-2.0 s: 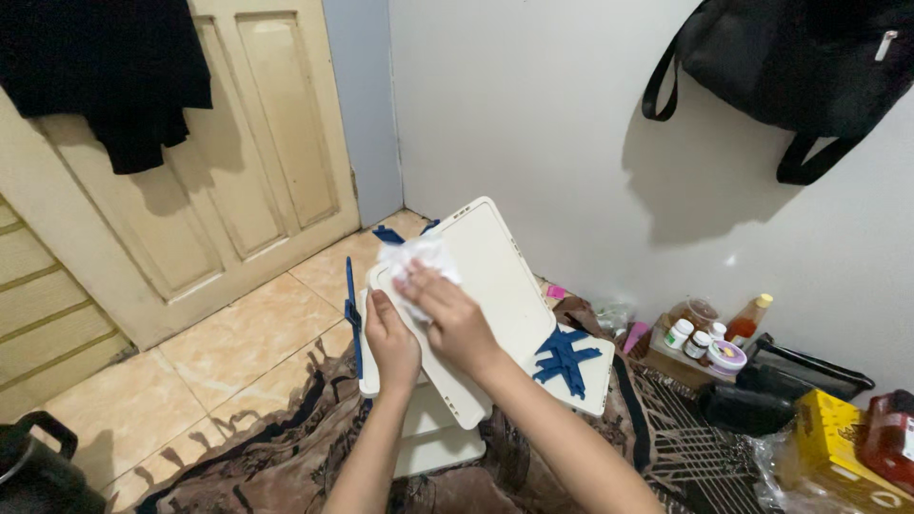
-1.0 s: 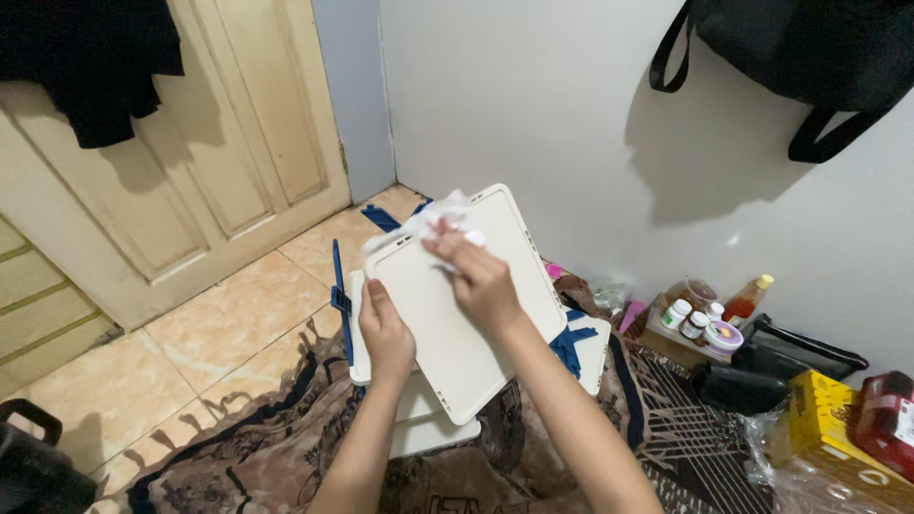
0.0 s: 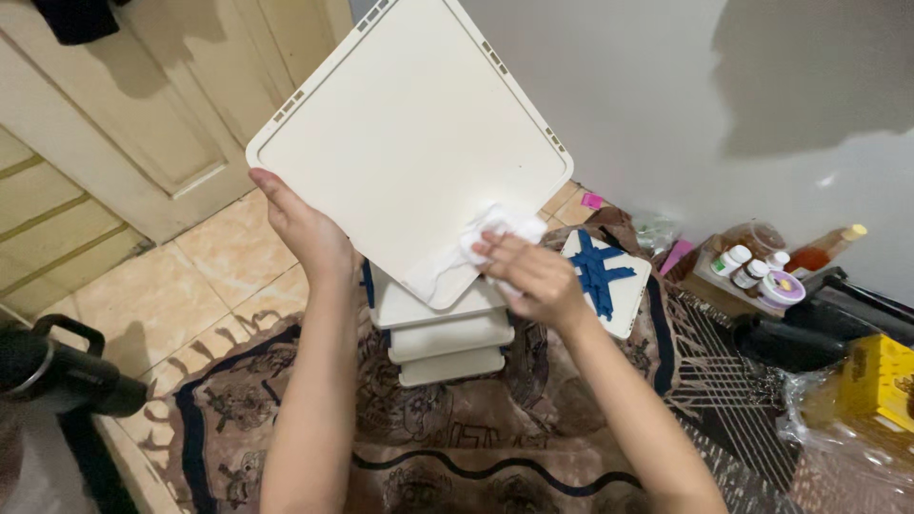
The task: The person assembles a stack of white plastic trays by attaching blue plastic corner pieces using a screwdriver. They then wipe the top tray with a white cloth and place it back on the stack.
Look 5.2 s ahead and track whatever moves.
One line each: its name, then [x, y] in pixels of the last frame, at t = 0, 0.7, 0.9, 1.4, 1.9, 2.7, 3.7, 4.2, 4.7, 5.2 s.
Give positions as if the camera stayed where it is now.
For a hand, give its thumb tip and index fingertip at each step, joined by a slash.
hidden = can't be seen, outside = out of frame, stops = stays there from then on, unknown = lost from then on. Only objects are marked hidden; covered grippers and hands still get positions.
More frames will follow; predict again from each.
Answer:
white square plastic tray: [410, 146] [418, 145] [392, 142] [373, 128] [364, 143] [350, 138] [521, 83] [433, 144] [411, 115] [424, 124]
white cloth: [483, 243] [410, 232] [424, 277] [447, 237] [510, 180] [558, 160] [520, 147] [497, 139] [431, 198] [459, 153]
left hand: [253, 176]/[291, 144] [275, 166]/[311, 144] [239, 172]/[285, 144] [213, 158]/[260, 130] [213, 148]/[269, 121] [184, 164]/[224, 130] [418, 126]/[400, 87] [358, 192]/[364, 166] [339, 170]/[345, 145] [339, 164]/[355, 137]
right hand: [488, 259]/[477, 258] [416, 273]/[411, 228] [432, 294]/[425, 253] [448, 251]/[439, 247] [501, 208]/[500, 187] [586, 148]/[588, 129] [643, 97]/[642, 70] [491, 171]/[474, 135] [456, 229]/[432, 197] [471, 170]/[440, 138]

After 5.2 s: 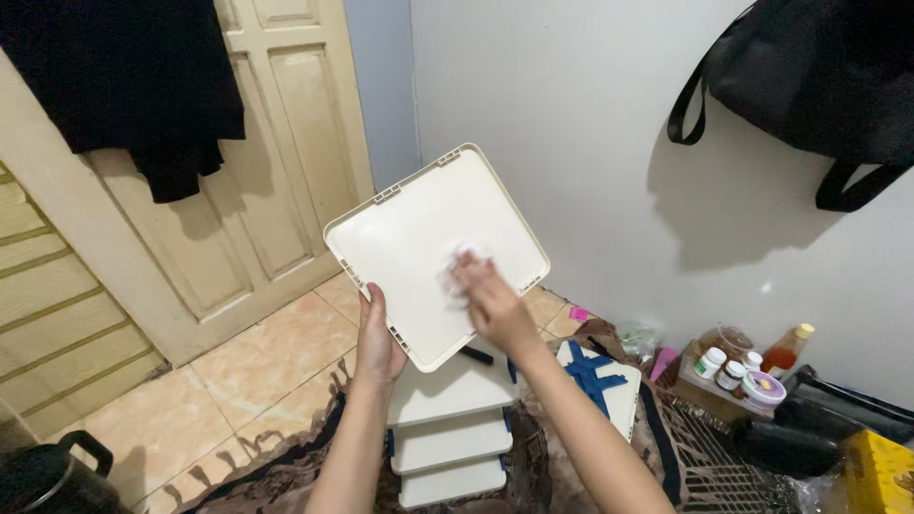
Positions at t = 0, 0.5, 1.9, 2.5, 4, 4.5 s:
white square plastic tray: [436, 254] [447, 266] [397, 222] [364, 213] [460, 241] [465, 219]
white cloth: [463, 274] [459, 226] [410, 332] [593, 271] [576, 429] [576, 429]
left hand: [370, 286]/[382, 265] [386, 282]/[403, 265] [333, 271]/[348, 249] [324, 270]/[314, 245] [346, 296]/[329, 271] [463, 321]/[433, 287]
right hand: [473, 287]/[448, 264] [462, 243]/[451, 220] [425, 353]/[417, 347] [597, 277]/[603, 264] [538, 251]/[542, 234] [515, 273]/[514, 258]

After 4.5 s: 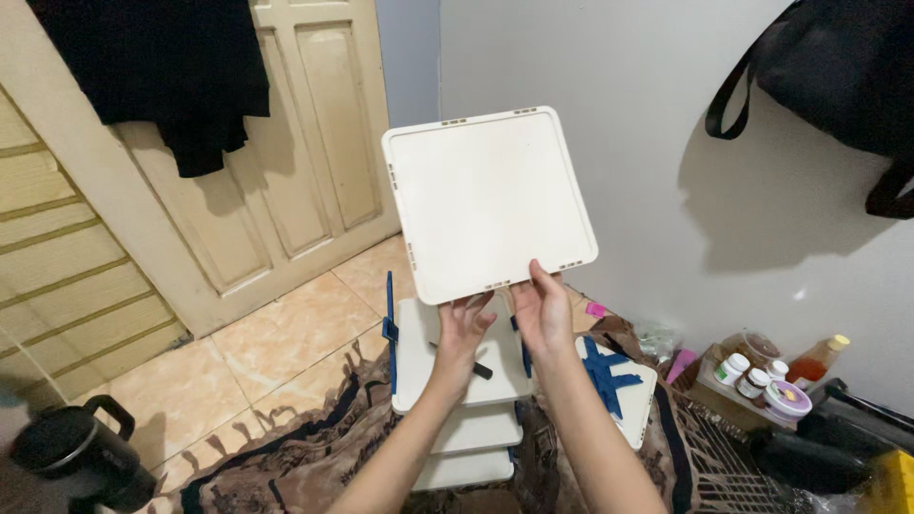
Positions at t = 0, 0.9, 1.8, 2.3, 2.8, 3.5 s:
white square plastic tray: [488, 204] [465, 240] [458, 275] stops
black-handled screwdriver: [473, 366] [473, 366] [473, 366] [473, 366] [473, 366] [506, 309]
left hand: [480, 309]/[451, 272] [349, 224]/[368, 223] [384, 286]/[383, 266] [449, 372]/[445, 355] [456, 353]/[456, 330] [376, 288]/[375, 282]
right hand: [535, 263]/[534, 247] [537, 228]/[538, 222] [519, 259]/[524, 261] [519, 314]/[527, 303] [467, 355]/[474, 329] [513, 316]/[518, 307]

